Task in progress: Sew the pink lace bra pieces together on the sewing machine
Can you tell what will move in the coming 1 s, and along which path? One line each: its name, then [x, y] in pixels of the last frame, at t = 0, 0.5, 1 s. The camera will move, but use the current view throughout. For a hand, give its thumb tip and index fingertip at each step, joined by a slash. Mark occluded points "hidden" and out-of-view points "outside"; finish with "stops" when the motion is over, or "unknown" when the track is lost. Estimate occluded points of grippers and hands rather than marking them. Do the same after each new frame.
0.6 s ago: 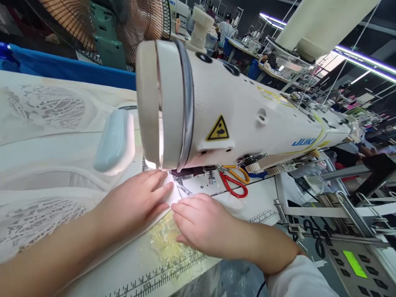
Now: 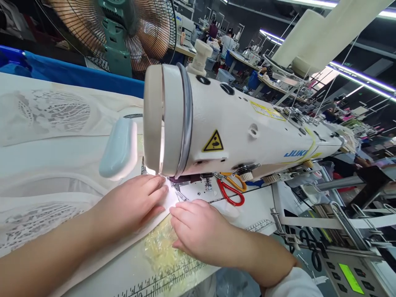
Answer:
left hand: [163, 202]/[165, 192] [160, 193]/[157, 195] [156, 215]/[167, 205]
right hand: [169, 248]/[176, 227] [170, 241]/[172, 218] [164, 243]/[167, 209]

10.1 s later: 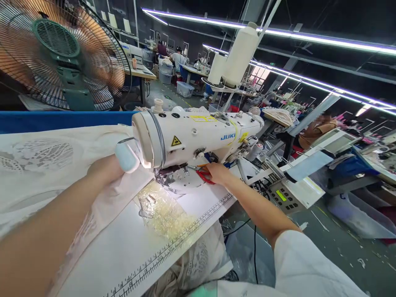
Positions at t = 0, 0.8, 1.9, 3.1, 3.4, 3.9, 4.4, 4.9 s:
pink lace bra piece: [108, 202] [72, 235] [89, 281] [102, 279] [105, 276] [102, 279] [103, 281] [103, 277]
red and yellow handled scissors: [205, 175] [190, 171] stops
left hand: [125, 163]/[121, 166] [100, 231]/[100, 221] [101, 194]/[104, 195] [127, 192]/[126, 193] [116, 194]/[119, 198] [120, 196]/[122, 195] [121, 196]/[119, 195] [123, 195]/[124, 200]
right hand: [207, 176]/[206, 171] [176, 200]/[174, 201] [126, 189]/[125, 184] [116, 180]/[119, 187] [123, 184]/[120, 179] [119, 189]/[124, 187] [124, 182]/[130, 185] [125, 181]/[131, 186]

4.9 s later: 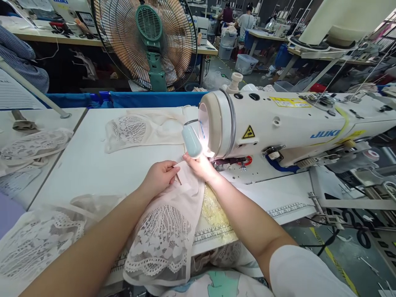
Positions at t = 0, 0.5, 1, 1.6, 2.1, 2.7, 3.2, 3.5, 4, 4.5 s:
left hand: [182, 168]/[181, 172] [179, 168]/[179, 172] [177, 167]/[176, 168] [177, 166]/[176, 167] [177, 166]/[174, 167] [178, 166]/[179, 164] stops
right hand: [183, 155]/[187, 161] [182, 163]/[183, 159] [182, 161]/[182, 159] [182, 161]/[181, 157] [182, 159]/[181, 160] [184, 155]/[184, 161] [184, 156]/[182, 159] [184, 157]/[184, 160] [185, 158]/[180, 159] [184, 160]/[179, 157]

